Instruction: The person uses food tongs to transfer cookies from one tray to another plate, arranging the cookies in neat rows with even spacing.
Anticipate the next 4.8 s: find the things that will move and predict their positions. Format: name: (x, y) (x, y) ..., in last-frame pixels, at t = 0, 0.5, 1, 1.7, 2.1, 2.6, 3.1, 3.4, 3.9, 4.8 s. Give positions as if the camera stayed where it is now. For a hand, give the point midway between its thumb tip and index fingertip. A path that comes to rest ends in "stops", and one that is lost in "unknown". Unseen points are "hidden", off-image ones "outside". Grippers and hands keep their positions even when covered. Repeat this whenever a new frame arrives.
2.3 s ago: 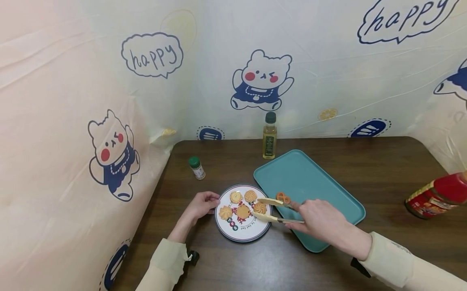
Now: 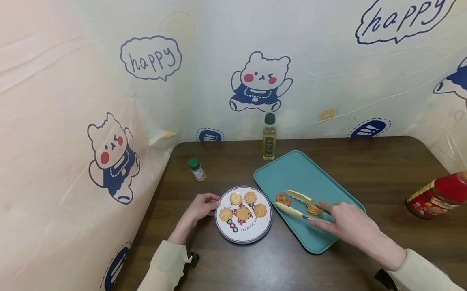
metal food tongs with cream tips: (309, 210) (309, 210) (309, 210) (309, 207) (301, 207) (280, 216) (267, 229) (265, 231) stops
brown pretzel-shaped cookie: (283, 199) (283, 199) (284, 199) (283, 195) (273, 194) (251, 209) (239, 224) (238, 226) stops
right hand: (309, 213) (308, 214) (308, 214) (310, 211) (300, 210) (281, 222) (266, 233) (266, 237) (263, 237) (261, 237)

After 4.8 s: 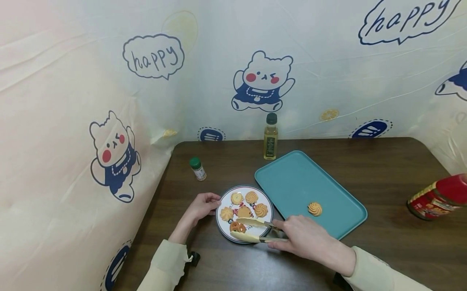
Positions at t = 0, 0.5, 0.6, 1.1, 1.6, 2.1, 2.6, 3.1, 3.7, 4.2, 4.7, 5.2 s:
metal food tongs with cream tips: (265, 232) (267, 228) (268, 225) (297, 208) (330, 212) (345, 221) (347, 224) (347, 225) (344, 218) (328, 209) (300, 213) (284, 221)
golden swirl butter cookie: (314, 209) (314, 209) (314, 209) (314, 209) (314, 209) (314, 209) (315, 209) (315, 209) (312, 203) (295, 197) (269, 207) (256, 220)
right hand: (262, 236) (265, 233) (267, 230) (293, 212) (328, 217) (347, 226) (349, 229) (350, 230) (345, 225) (328, 215) (300, 219) (285, 230)

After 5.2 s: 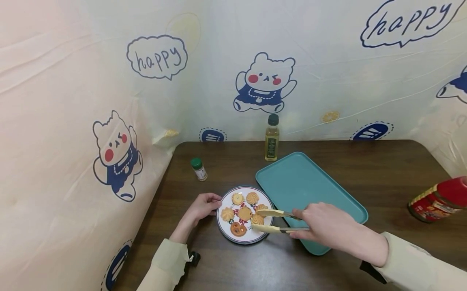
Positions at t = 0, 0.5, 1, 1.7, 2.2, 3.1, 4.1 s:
metal food tongs with cream tips: (285, 221) (283, 225) (282, 225) (282, 224) (300, 195) (373, 169) (375, 193)
right hand: (286, 231) (285, 235) (285, 236) (283, 232) (300, 199) (370, 181) (374, 202)

